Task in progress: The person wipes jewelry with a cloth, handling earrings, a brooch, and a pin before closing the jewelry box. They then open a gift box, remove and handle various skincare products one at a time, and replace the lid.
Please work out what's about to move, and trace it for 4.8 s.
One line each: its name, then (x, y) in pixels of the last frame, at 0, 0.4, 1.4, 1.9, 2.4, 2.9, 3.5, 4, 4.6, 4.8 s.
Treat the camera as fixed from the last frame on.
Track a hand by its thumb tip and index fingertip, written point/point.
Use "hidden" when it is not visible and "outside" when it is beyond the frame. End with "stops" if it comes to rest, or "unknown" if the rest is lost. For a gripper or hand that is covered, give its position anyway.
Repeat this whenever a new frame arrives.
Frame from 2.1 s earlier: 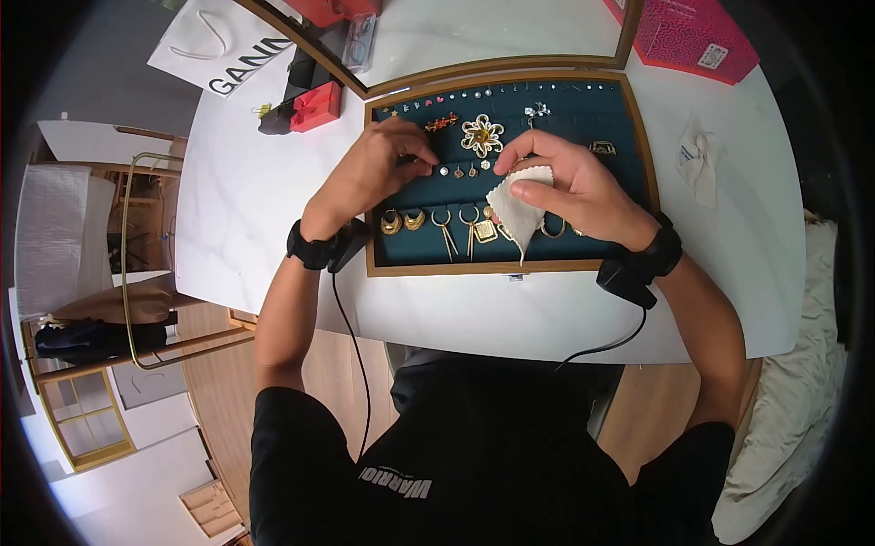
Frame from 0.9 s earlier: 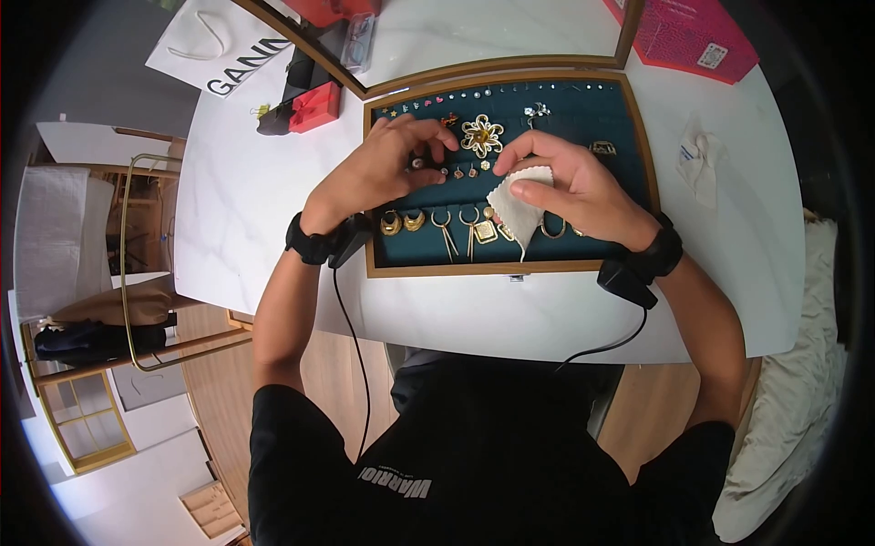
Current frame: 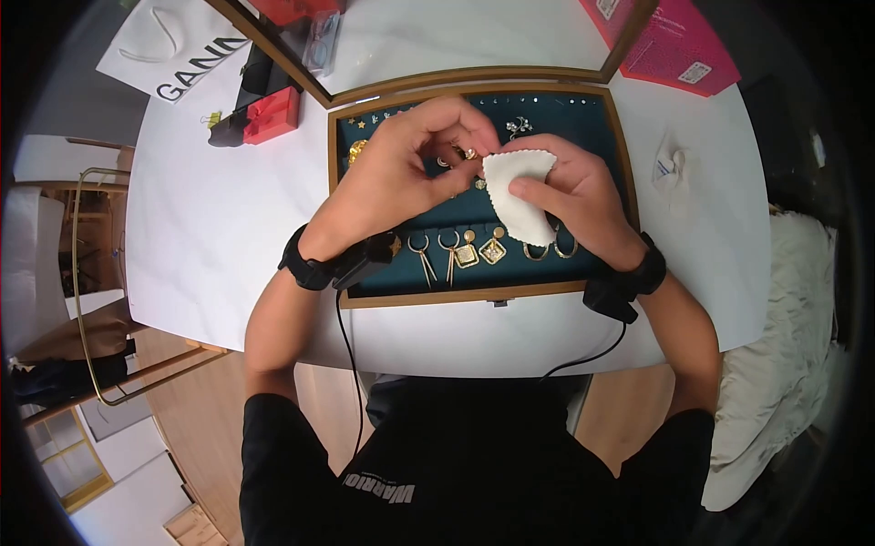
white polishing cloth: (517, 195) (518, 200) (515, 201) (521, 205) (517, 208) (521, 216) (514, 218) stops
left hand: (470, 172)/(489, 146) (483, 178)/(496, 147) (486, 162)/(486, 131) (497, 193)/(515, 160) (489, 200)/(519, 151) (493, 199)/(498, 166) (480, 185)/(488, 160) (413, 113)/(402, 100) (415, 122)/(405, 104) (415, 121)/(405, 105)
right hand: (517, 184)/(501, 161) (525, 175)/(514, 160) (526, 171)/(511, 158) (522, 176)/(512, 156) (514, 195)/(503, 171) (516, 200)/(502, 175) (513, 200)/(503, 182) (510, 209)/(499, 190) stops

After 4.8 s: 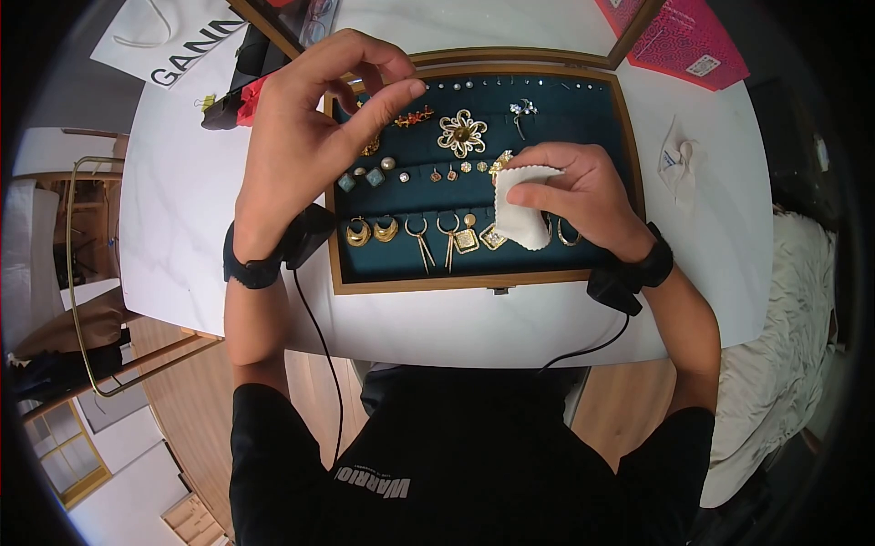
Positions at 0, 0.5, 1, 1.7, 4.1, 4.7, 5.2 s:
left hand: (413, 95)/(403, 78) (415, 97)/(405, 81) (413, 97)/(403, 81) (414, 99)/(403, 84) (418, 102)/(411, 93) (432, 115)/(416, 102) (478, 183)/(482, 153)

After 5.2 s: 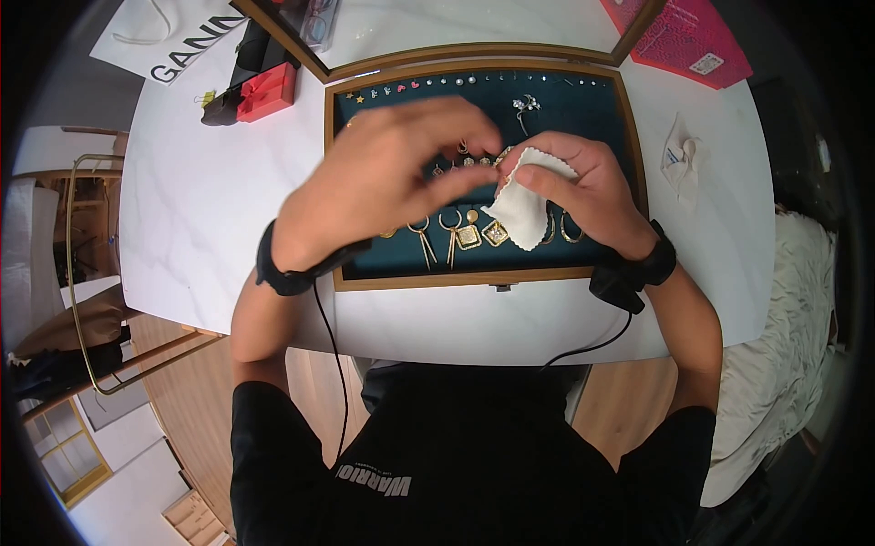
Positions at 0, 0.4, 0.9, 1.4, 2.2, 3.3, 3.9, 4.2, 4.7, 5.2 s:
round crystal stud earring: hidden (511, 179) (484, 149) (421, 114) hidden (421, 173) stops
small rose-gold drop earring: (437, 171) (437, 171) (437, 171) (437, 171) (437, 171) (437, 171) (442, 166) (457, 136) (492, 165) (501, 172)
left hand: (481, 178)/(485, 148) (496, 194)/(505, 169) (472, 166)/(484, 143) (415, 124)/(430, 100) (413, 155)/(426, 146) (408, 166)/(417, 159) (434, 163)/(441, 150) (441, 139)/(453, 122) (483, 180)/(498, 163) (498, 193)/(507, 180)
right hand: (518, 177)/(499, 169) (521, 178)/(516, 151) (521, 173)/(519, 155) (523, 174)/(515, 160) (521, 174)/(511, 160) unknown

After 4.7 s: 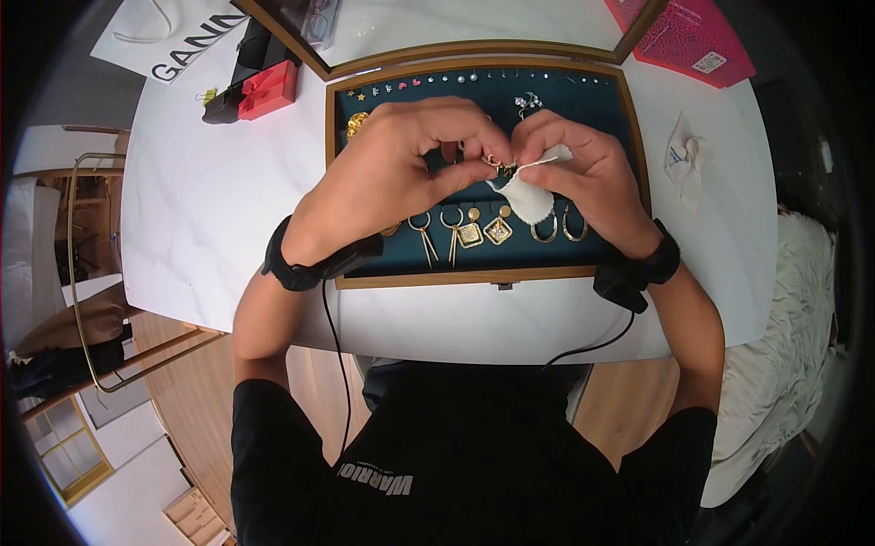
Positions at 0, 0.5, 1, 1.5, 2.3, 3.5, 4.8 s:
small rose-gold drop earring: (494, 162) (503, 169) (511, 175) hidden hidden hidden hidden
left hand: (485, 177)/(499, 160) (500, 191)/(509, 177) (496, 184)/(501, 159) (477, 164)/(473, 140) (427, 105)/(411, 87) (434, 107)/(415, 92) (438, 107)/(419, 94)
right hand: (523, 173)/(521, 163) (522, 188)/(513, 169) (517, 185)/(502, 170) (521, 172)/(508, 163) (521, 168)/(506, 153) (528, 167)/(509, 156) (533, 165)/(515, 156)

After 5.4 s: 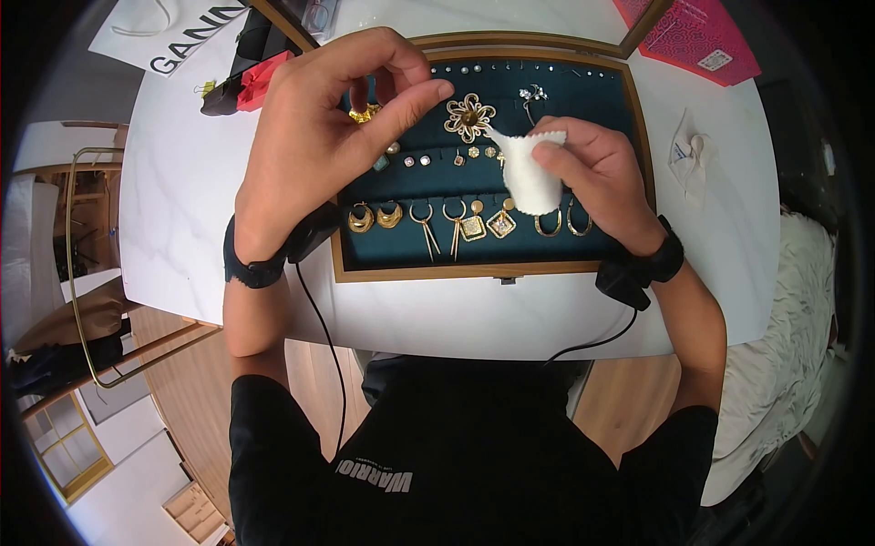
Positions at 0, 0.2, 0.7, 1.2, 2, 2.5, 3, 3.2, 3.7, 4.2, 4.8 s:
white polishing cloth: (529, 171) (526, 168) (528, 170) (541, 195) (543, 206) (588, 259) (544, 214) (521, 195) (511, 199) (523, 224) (532, 363)
small rose-gold drop earring: hidden hidden hidden hidden (523, 157) (587, 174) hidden hidden hidden hidden (429, 168)
left hand: (437, 99)/(415, 86) (433, 102)/(418, 90) (437, 103)/(420, 95) (451, 105)/(425, 98) (499, 182)/(498, 157) (564, 278)/(565, 241) (520, 187)/(510, 182) (505, 150)/(488, 151) (507, 195)/(498, 183) (517, 234)/(510, 211) (540, 380)/(549, 360)
right hand: (537, 157)/(519, 145) (535, 152)/(513, 136) (534, 148)/(516, 136) (537, 148)/(517, 145) (536, 154)/(517, 149) (606, 180)/(584, 149) (539, 133)/(520, 125) (537, 161)/(515, 157) (512, 210)/(502, 193) (539, 185)/(525, 166) (450, 170)/(445, 159)

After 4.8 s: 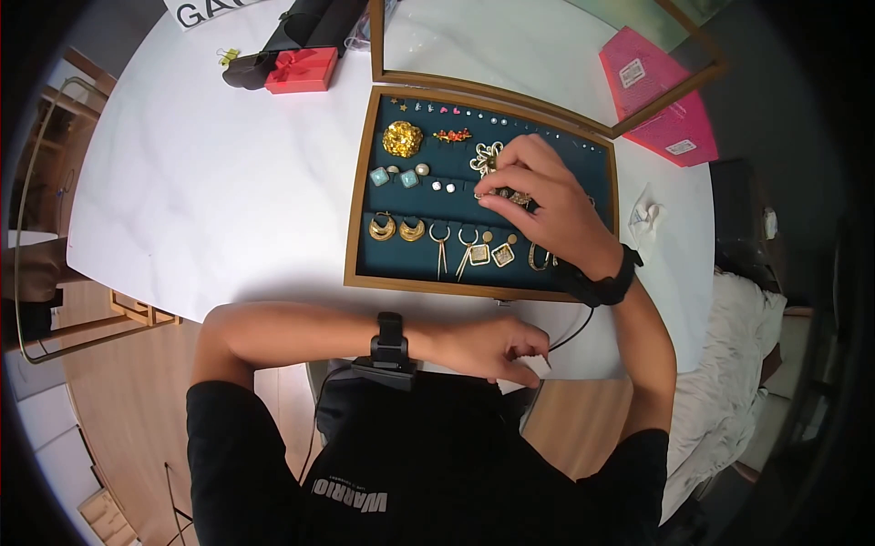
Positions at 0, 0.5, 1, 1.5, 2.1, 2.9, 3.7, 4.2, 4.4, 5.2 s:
white polishing cloth: (525, 373) (521, 363) (522, 363) (523, 362) (522, 361) (521, 361) (521, 362) (522, 361) (523, 360) (552, 265)
small rose-gold drop earring: (477, 195) (460, 187) stops
small rose-gold drop earring: hidden hidden hidden hidden hidden hidden (476, 193) (478, 180) (503, 169) (561, 236)
left hand: (535, 386)/(538, 371) (529, 378)/(530, 364) (527, 376)/(530, 358) (527, 376)/(531, 358) (527, 375)/(527, 362) (528, 375)/(529, 360) (527, 375)/(529, 361) (527, 376)/(529, 361) (527, 376)/(531, 362) (539, 240)/(557, 253)
right hand: (493, 201)/(494, 192) (470, 191)/(470, 183) (469, 191)/(470, 185) (472, 203)/(468, 189) (472, 198)/(475, 189) (473, 191)/(474, 181) (482, 199)/(484, 188) (488, 183)/(491, 171) (511, 179)/(512, 166) (576, 235)/(573, 226)

